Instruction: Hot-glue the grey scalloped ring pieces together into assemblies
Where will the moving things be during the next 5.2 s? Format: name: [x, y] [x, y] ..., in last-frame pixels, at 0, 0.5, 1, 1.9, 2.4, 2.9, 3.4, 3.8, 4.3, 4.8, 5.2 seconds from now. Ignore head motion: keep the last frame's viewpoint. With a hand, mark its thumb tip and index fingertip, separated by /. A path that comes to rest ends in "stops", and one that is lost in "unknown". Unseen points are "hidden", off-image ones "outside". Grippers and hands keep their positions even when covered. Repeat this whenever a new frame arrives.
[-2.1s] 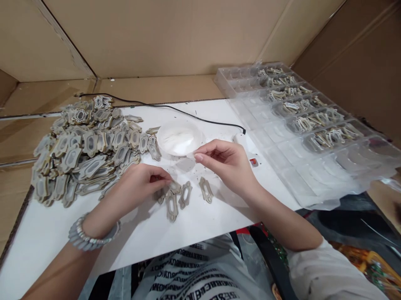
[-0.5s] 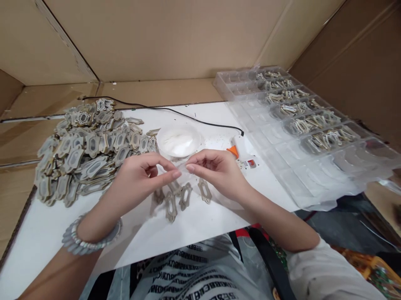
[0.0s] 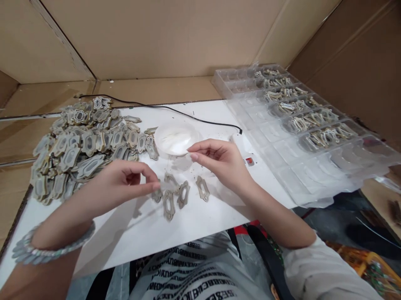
small clear plastic film: [185, 159] [185, 158] [186, 154] [195, 175] [184, 195] [182, 195] hidden hidden hidden hidden hidden
small clear plastic film: hidden hidden hidden hidden hidden hidden hidden hidden hidden [189, 137] [210, 183]
right hand: [185, 158]/[186, 155] [195, 154]/[181, 156] [196, 152]/[182, 152] [208, 176]/[199, 178] [190, 195]/[184, 198] [188, 191]/[182, 194] [195, 166]/[193, 165] [182, 142]/[179, 139] [179, 129]/[177, 137] [196, 135]/[190, 141] [216, 185]/[209, 183]

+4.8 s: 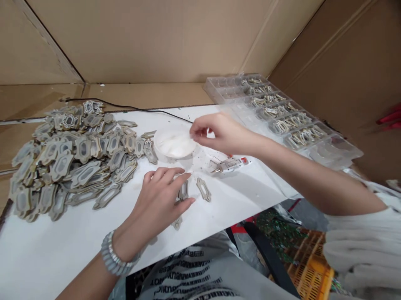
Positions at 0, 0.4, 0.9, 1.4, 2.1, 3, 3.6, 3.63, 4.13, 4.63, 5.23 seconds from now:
white hot glue gun with orange trigger: [231, 163] [231, 163] [231, 163] [231, 163] [231, 163] [227, 141] [221, 108] [220, 109] [212, 116] [225, 170] [210, 178]
grey scalloped ring piece: [204, 189] [204, 189] [205, 198] [205, 198] [209, 197] [163, 139] [178, 153] [179, 153] [186, 158] [152, 152] [152, 152]
small clear plastic film: [190, 140] [212, 183] [206, 197] [206, 198] hidden hidden hidden hidden hidden hidden hidden
left hand: [189, 197]/[190, 177] [201, 231]/[212, 201] [197, 235]/[210, 212] [198, 232]/[211, 211] [198, 205]/[198, 194] [153, 145]/[143, 138] [173, 159]/[168, 160] [174, 160]/[169, 162] [192, 165]/[184, 163] [152, 151]/[146, 152] [157, 155]/[152, 158]
right hand: [196, 137]/[191, 143] [218, 184]/[212, 182] [208, 192]/[204, 198] [213, 192]/[207, 188] [262, 137]/[245, 132] unknown

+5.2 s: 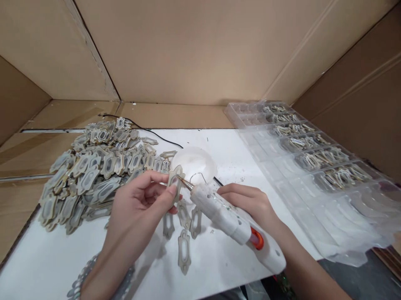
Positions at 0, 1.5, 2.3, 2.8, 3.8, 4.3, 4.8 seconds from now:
white hot glue gun with orange trigger: [232, 221] [231, 194] [232, 222] [231, 221] [230, 220] [228, 205] [235, 186]
grey scalloped ring piece: [175, 182] [173, 177] [168, 174] [170, 177] [170, 177] [161, 174] hidden
left hand: [180, 186]/[173, 188] [170, 182]/[171, 182] [176, 179]/[163, 184] [176, 181]/[167, 185] [174, 181]/[164, 187] [163, 175]/[152, 177] unknown
right hand: [220, 205]/[216, 212] [237, 200]/[239, 207] [221, 214]/[222, 220] [222, 211]/[224, 223] [224, 214]/[230, 224] [231, 207]/[232, 213] [237, 192]/[240, 198]

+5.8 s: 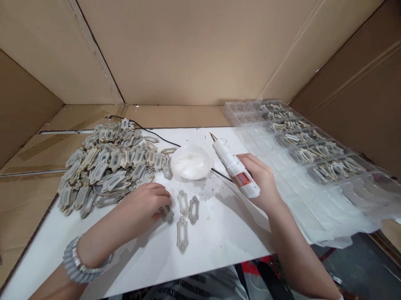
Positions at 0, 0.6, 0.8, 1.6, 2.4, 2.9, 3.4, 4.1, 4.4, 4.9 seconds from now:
white hot glue gun with orange trigger: [234, 167] [236, 168] [241, 174] [222, 196] [222, 197] [223, 195] [229, 185] [215, 206] stops
grey scalloped ring piece: [167, 212] [177, 179] [179, 166] [178, 172] [177, 174] [177, 174] [166, 163] [168, 166] stops
left hand: [158, 211]/[171, 213] [184, 183]/[175, 183] [187, 164]/[177, 168] [183, 172]/[177, 172] [181, 173]/[175, 176] [181, 173]/[175, 178] [173, 166]/[165, 168] [173, 168]/[165, 167] [174, 169]/[166, 169] [173, 171]/[168, 171]
right hand: [233, 172]/[230, 171] [231, 172]/[230, 173] [229, 177]/[229, 179] [211, 201]/[216, 199] [216, 198]/[224, 202] [220, 197]/[230, 202] [228, 190]/[232, 196] [213, 200]/[217, 208] [213, 202]/[218, 209] [212, 203]/[217, 210]

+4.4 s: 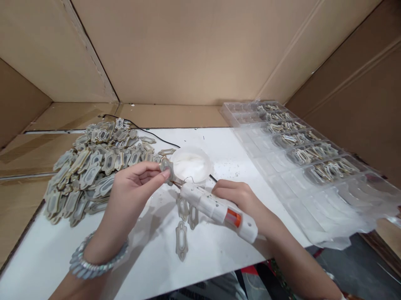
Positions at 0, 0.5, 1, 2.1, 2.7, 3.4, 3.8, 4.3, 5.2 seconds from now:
white hot glue gun with orange trigger: [216, 210] [216, 210] [215, 209] [225, 186] [228, 183] [229, 191] [220, 206] stops
grey scalloped ring piece: [182, 208] [182, 208] [182, 208] [182, 208] [184, 204] [167, 174] [173, 180] stops
left hand: [172, 173]/[164, 172] [172, 174]/[166, 175] [171, 172]/[164, 173] [117, 152]/[115, 156] [171, 208]/[183, 206] [175, 169]/[167, 168] [179, 179]/[169, 168] [180, 181]/[171, 170] [182, 183]/[170, 173]
right hand: [213, 206]/[219, 214] [212, 207]/[218, 214] [215, 207]/[220, 213] [229, 189]/[228, 195] [234, 185]/[232, 190] [227, 192]/[229, 197] [217, 201]/[219, 207] [217, 205]/[221, 209] [216, 203]/[228, 211]

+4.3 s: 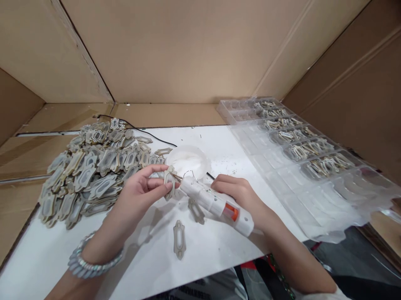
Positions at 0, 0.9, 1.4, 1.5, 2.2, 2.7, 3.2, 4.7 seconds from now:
white hot glue gun with orange trigger: [215, 203] [217, 202] [216, 192] [221, 189] [216, 208] [212, 209] [212, 208] [231, 185]
grey scalloped ring piece: [169, 182] [169, 183] [164, 175] [161, 176] [161, 174] [163, 176] [164, 177] hidden
left hand: [176, 181]/[167, 170] [178, 183]/[166, 173] [168, 181]/[165, 171] [166, 177]/[160, 168] [163, 177]/[154, 165] [166, 180]/[160, 169] [167, 180]/[164, 168] unknown
right hand: [213, 203]/[217, 207] [212, 201]/[224, 209] [220, 194]/[225, 199] [222, 194]/[228, 199] [213, 206]/[222, 213] [213, 210]/[221, 213] [213, 211]/[221, 214] [223, 187]/[232, 195]

